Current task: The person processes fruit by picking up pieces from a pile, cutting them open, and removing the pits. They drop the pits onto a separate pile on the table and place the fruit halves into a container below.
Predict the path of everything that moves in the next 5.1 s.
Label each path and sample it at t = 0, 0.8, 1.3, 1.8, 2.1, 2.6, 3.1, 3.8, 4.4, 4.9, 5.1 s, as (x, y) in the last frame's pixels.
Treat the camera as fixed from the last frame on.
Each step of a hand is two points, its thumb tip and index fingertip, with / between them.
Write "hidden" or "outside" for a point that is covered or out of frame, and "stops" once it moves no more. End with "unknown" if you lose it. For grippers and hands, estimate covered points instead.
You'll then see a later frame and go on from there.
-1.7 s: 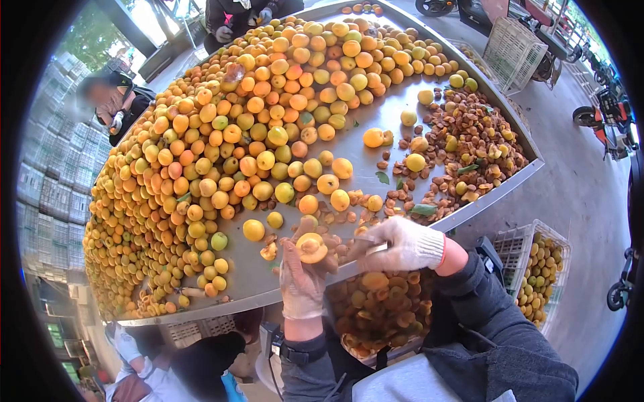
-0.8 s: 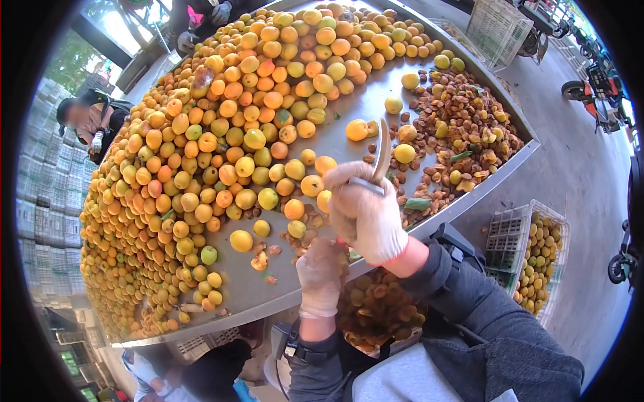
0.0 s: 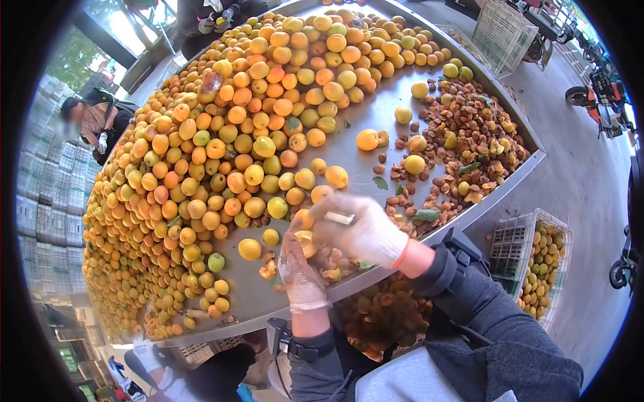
curved knife with red handle: (339, 217) (373, 241) (458, 171) (393, 233) (353, 263) (338, 274) (344, 279) (344, 280) (347, 277) (356, 276) (370, 238)
halved yellow apricot: (306, 242) (325, 276) hidden hidden hidden hidden hidden hidden hidden hidden hidden
small yellow apricot: hidden hidden hidden (356, 247) (315, 253) (305, 270) (320, 267) (317, 273) (324, 268) (295, 272) (320, 265)
left hand: (289, 233)/(297, 220) (327, 271)/(315, 250) (383, 215)/(374, 200) (349, 265)/(340, 225) (310, 265)/(303, 233) (313, 275)/(298, 250) (330, 276)/(315, 249) (334, 281)/(320, 252) (342, 271)/(319, 250) (315, 276)/(295, 249) (338, 270)/(317, 246)
right hand: (327, 221)/(317, 214) (352, 242)/(353, 235) (439, 171)/(430, 168) (382, 248)/(374, 243) (347, 277)/(339, 270) (332, 286)/(327, 278) (341, 285)/(329, 275) (341, 288)/(330, 277) (336, 286)/(326, 271) (349, 290)/(341, 283) (344, 265)/(342, 253)

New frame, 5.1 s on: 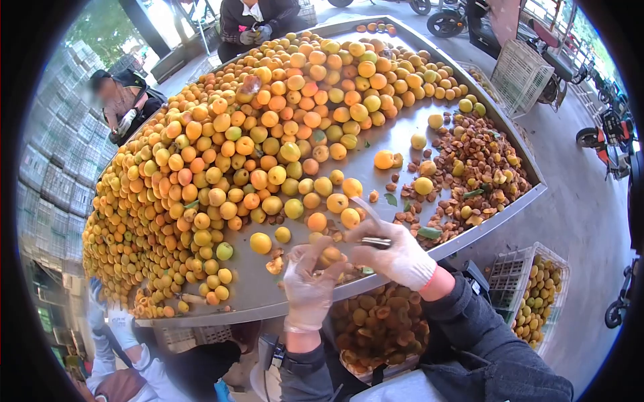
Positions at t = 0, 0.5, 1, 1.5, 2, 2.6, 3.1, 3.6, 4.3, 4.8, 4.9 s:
curved knife with red handle: (378, 235) (377, 234) (438, 204) (422, 214) (396, 176) (386, 172) (361, 201) (370, 194) (352, 223) (347, 250) (350, 252)
small yellow apricot: (330, 256) (335, 262) (355, 256) (367, 243) (351, 234) (329, 225) (309, 230) hidden hidden hidden hidden
orange apricot: (317, 222) (317, 222) (317, 222) (317, 222) (317, 222) (317, 222) (317, 222) (318, 222) (316, 224) (332, 234) (337, 237)
left hand: (345, 264)/(330, 240) (334, 261)/(333, 241) (348, 257)/(348, 241) (368, 245)/(362, 233) (348, 234)/(349, 220) (339, 230)/(328, 213) (320, 235)/(316, 220) (320, 228)/(312, 212) (308, 226)/(300, 208) (334, 238)/(306, 208) (346, 246)/(309, 210)
right hand: (353, 256)/(351, 247) (360, 254)/(353, 248) (413, 198)/(410, 186) (399, 198)/(395, 188) (382, 168)/(380, 160) (361, 180)/(357, 174) (345, 219)/(342, 210) (350, 204)/(348, 199) (337, 238)/(335, 232) (346, 258)/(339, 248) (349, 258)/(343, 247)

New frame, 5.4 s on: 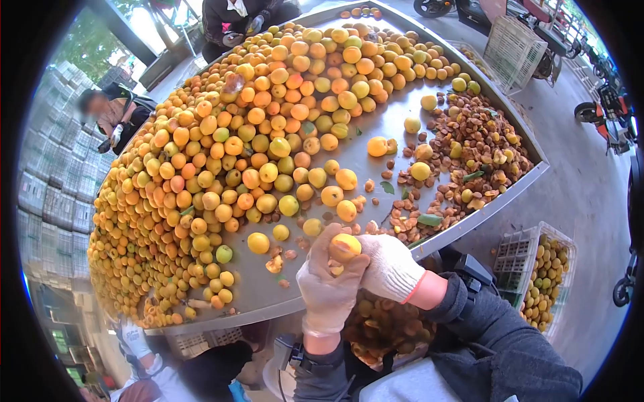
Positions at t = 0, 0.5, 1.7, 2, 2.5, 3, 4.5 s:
curved knife with red handle: (345, 253) (343, 259) (380, 228) (378, 223) (434, 189) (416, 187) (404, 182)
orange apricot: (344, 248) (336, 255) (338, 250) (315, 251) (347, 255) (358, 249) (348, 234)
left hand: (365, 254)/(337, 229) (350, 262)/(331, 234) (313, 251)/(318, 226) (297, 253)/(311, 228) (328, 249)/(345, 233) (344, 232)/(359, 230) (338, 230)/(347, 216)
right hand: (350, 266)/(346, 252) (339, 285)/(333, 282) (362, 244)/(349, 237) (366, 227)/(357, 220) (407, 180)/(403, 167) (377, 188)/(370, 177) (378, 171)/(375, 161)

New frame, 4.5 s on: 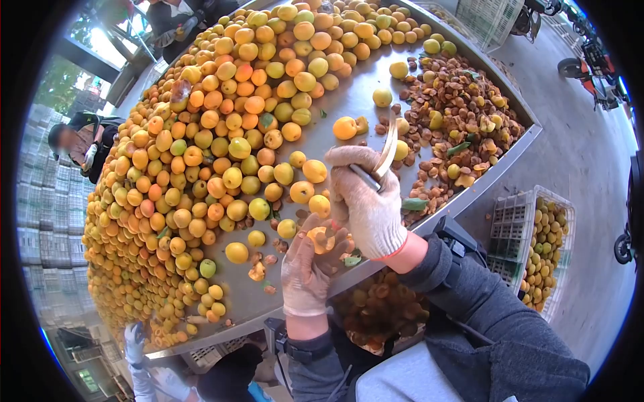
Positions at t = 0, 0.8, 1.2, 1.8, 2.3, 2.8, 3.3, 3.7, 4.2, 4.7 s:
curved knife with red handle: (372, 178) (390, 160) (409, 151) (435, 170) (402, 188) (347, 249) (324, 273) (326, 266) (323, 273) (327, 281)
orange apricot: (320, 239) (276, 238) (306, 258) (356, 288) hidden hidden hidden hidden hidden hidden
yellow-green apricot: (287, 229) (287, 229) (287, 229) (287, 229) (288, 233) (290, 254) (291, 262) (301, 265) (307, 276) (300, 275)
left hand: (307, 238)/(318, 218) (291, 235)/(275, 219) (333, 235)/(320, 227) (332, 273)/(326, 256) (291, 241)/(277, 221) (285, 267)/(270, 236) (288, 272)/(279, 242) (311, 274)/(283, 245) (330, 277)/(301, 252) (322, 283)/(296, 253)
right hand: (339, 170)/(333, 158) (363, 148)/(360, 136) (383, 140)/(377, 129) (409, 159)/(403, 146) (374, 189)/(365, 181) (328, 264)/(321, 260) (321, 284)/(308, 265) (327, 277)/(314, 263) (326, 286)/(317, 276) (325, 293)/(319, 283)

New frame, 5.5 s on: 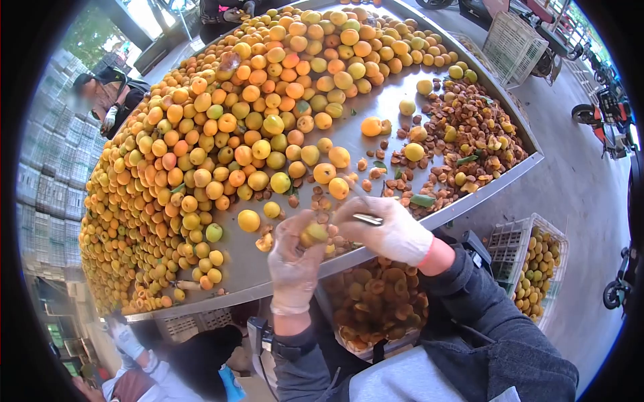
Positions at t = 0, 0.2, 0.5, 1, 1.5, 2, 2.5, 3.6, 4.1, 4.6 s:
curved knife with red handle: (367, 214) (355, 223) (363, 205) (419, 179) (415, 195) (392, 166) (405, 151) (357, 199) (346, 228) (428, 177)
yellow-green apricot: (315, 234) (336, 232) (324, 232) (334, 231) (339, 231) (345, 232) hidden (315, 224) hidden hidden
left hand: (321, 245)/(306, 211) (340, 240)/(328, 210) (320, 230)/(316, 210) (316, 222)/(330, 213) (348, 214)/(359, 212) (333, 213)/(344, 208) (312, 204)/(317, 193) (309, 217)/(312, 204) (324, 222)/(329, 208) (340, 216)/(332, 201)
right hand: (344, 236)/(339, 227) (337, 236)/(336, 217) (344, 224)/(335, 213) (380, 191)/(368, 183) (378, 186)/(374, 169) (371, 156)/(369, 144) (376, 145)/(377, 132) (351, 206)/(347, 188) (352, 228)/(342, 220) (402, 184)/(396, 172)

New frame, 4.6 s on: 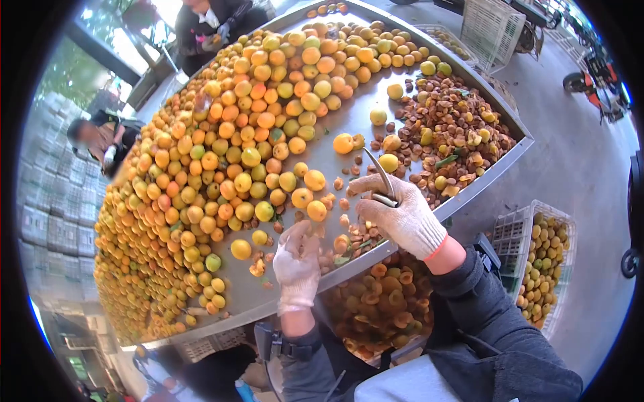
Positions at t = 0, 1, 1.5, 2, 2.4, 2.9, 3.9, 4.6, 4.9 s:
curved knife with red handle: (386, 196) (350, 235) (320, 267) (315, 263) (312, 274) (330, 244) (383, 201) (335, 240) (375, 198)
yellow-orange apricot: (317, 210) (298, 243) (282, 255) (298, 258) (295, 263) (313, 258) (314, 265) (331, 266) (338, 267)
left hand: (314, 240)/(307, 226) (297, 255)/(289, 228) (276, 264)/(282, 240) (313, 259)/(290, 241) (308, 268)/(289, 243) (325, 267)/(304, 244) (292, 255)/(312, 244) (333, 257)/(330, 244) (319, 250)/(333, 245)
right hand: (358, 208)/(354, 195) (340, 253)/(331, 253) (318, 276)/(311, 269) (312, 279)/(309, 273) (311, 291)/(305, 285) (312, 270)/(311, 240) (348, 203)/(342, 184) (314, 241)/(298, 233) (343, 201)/(337, 188)

